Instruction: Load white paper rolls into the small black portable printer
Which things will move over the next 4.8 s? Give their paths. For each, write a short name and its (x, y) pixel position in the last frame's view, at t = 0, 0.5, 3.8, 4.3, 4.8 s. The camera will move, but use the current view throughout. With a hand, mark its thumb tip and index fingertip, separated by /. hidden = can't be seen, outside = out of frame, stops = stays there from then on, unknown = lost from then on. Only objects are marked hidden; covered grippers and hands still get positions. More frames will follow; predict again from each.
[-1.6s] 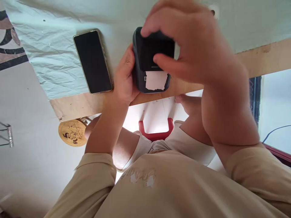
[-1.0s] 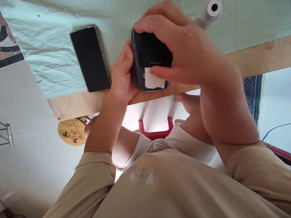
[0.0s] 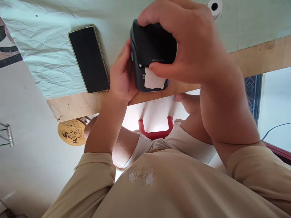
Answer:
small black portable printer: (151, 59) (153, 53) (150, 54) (149, 51) (149, 52)
white paper roll with narrow core: (214, 9) (214, 9) (214, 9) (206, 9) outside
left hand: (127, 41)/(145, 37) (141, 47)/(148, 37) (136, 46)/(143, 41) (137, 43)/(142, 40) (136, 43)/(142, 39)
right hand: (158, 62)/(140, 30) outside/(186, 20) outside (200, 35)/(196, 7) (208, 21)/outside

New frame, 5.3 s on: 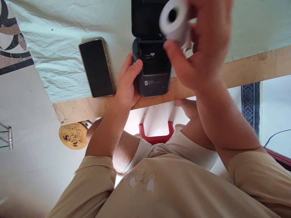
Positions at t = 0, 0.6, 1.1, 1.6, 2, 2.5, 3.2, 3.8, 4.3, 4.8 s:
white paper roll with narrow core: (186, 35) (150, 57) (151, 65) (157, 70) (158, 84) (156, 87) (155, 86) (155, 86) (156, 86) (154, 67)
left hand: (142, 56)/(146, 53) (141, 59)/(145, 55) (150, 69)/(144, 50) (155, 85)/(142, 43) (153, 82)/(141, 43) (150, 64)/(150, 56) (149, 62)/(148, 56) (150, 63)/(149, 55) (133, 55)/(147, 57) (133, 53)/(146, 60)

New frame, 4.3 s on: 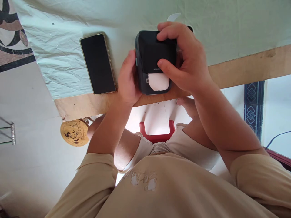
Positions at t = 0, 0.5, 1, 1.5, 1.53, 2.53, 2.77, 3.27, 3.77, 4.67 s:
small black portable printer: (156, 62) (156, 61) (155, 57) (155, 60) (155, 60) (157, 59) (157, 60) (153, 57) (149, 56) (154, 58)
white paper roll with wide black core: (183, 38) (183, 38) (183, 38) (183, 38) (183, 38) (183, 38) (183, 38) (183, 38) (183, 40) (185, 46)
white paper roll with narrow core: (158, 82) (157, 62) (157, 62) (157, 62) (157, 61) (227, 15) (215, 20) (221, 16) stops
left hand: (135, 49)/(150, 51) (135, 48)/(149, 54) (146, 54)/(150, 48) (146, 54)/(154, 50) (146, 54)/(154, 51) (146, 53)/(155, 49) (148, 53)/(154, 49) (139, 52)/(147, 50) (130, 49)/(142, 51) (141, 52)/(149, 51)
right hand: (163, 65)/(157, 44) (162, 70)/(156, 40) (177, 31)/(188, 8) (167, 50)/(162, 42) (165, 55)/(159, 45) (205, 29)/(216, 20) (209, 38)/(220, 1) (178, 58)/(180, 14) (186, 48)/(185, 19) (186, 45)/(184, 29)

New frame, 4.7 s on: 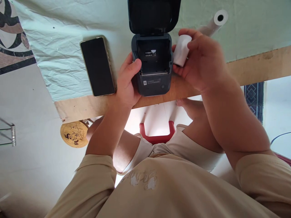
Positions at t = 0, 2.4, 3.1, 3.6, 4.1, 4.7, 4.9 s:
small black portable printer: (152, 61) (157, 66) (157, 67) (156, 64) (156, 62) (156, 63) (151, 62)
white paper roll with wide black core: (182, 50) (158, 86) (159, 85) (159, 85) (159, 85) (159, 65) (170, 37)
left hand: (139, 56)/(147, 55) (152, 67)/(151, 51) (135, 55)/(149, 52) (133, 53)/(148, 54) (142, 55)/(149, 50) (144, 57)/(149, 51) (135, 55)/(143, 51)
right hand: (184, 49)/(181, 33) (158, 67)/(163, 37) (171, 55)/(165, 34) (160, 77)/(158, 39) outside/(177, 11) (168, 66)/(159, 53) (180, 50)/(174, 16)

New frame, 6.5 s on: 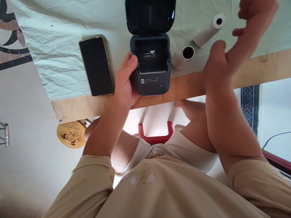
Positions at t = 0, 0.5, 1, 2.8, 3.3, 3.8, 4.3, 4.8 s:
small black portable printer: (151, 61) (151, 62) (152, 63) (157, 69) (155, 71) (156, 72) (159, 77) (157, 82)
white paper roll with narrow core: (209, 31) (224, 14) (170, 32) (157, 91) (154, 93) (157, 93) (159, 98) (158, 104)
left hand: (136, 54)/(144, 53) (136, 54)/(144, 51) (142, 56)/(146, 51) (154, 75)/(150, 53) (149, 74)/(151, 61) (151, 77)/(151, 61) (150, 79)/(152, 68) (140, 78)/(152, 74)
right hand: (215, 56)/(232, 5) (227, 23)/outside (161, 54)/(160, 32) (193, 60)/(187, 63) (162, 85)/(165, 66) (160, 78)/(160, 68) (158, 85)/(167, 73) (155, 88)/(165, 72)

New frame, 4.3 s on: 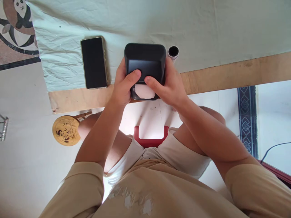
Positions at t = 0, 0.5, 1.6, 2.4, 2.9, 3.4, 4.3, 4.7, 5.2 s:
small black portable printer: (145, 71) (142, 75) (139, 75) (138, 73) (129, 62) (136, 62) stops
white paper roll with wide black core: (173, 54) (173, 54) (173, 54) (173, 54) (173, 54) (173, 54) (173, 54) (173, 54) (163, 46)
white paper roll with narrow core: (145, 91) (142, 95) (140, 92) (138, 90) (136, 68) (137, 69) (202, 21) (196, 29) (198, 29)
left hand: (135, 71)/(139, 62) (124, 67)/(137, 67) (116, 61)/(131, 63) (109, 55)/(132, 55) (111, 52)/(131, 50) (121, 56)/(131, 52) (118, 53)/(133, 57) (118, 57)/(131, 59) (118, 57)/(132, 59)
right hand: (143, 78)/(155, 70) (140, 81)/(153, 68) (141, 74)/(144, 63) (140, 86)/(150, 59) (133, 28)/(150, 30) (141, 67)/(145, 69) (189, 29)/(194, 25) (188, 41)/(207, 8) (165, 52)/(157, 38)

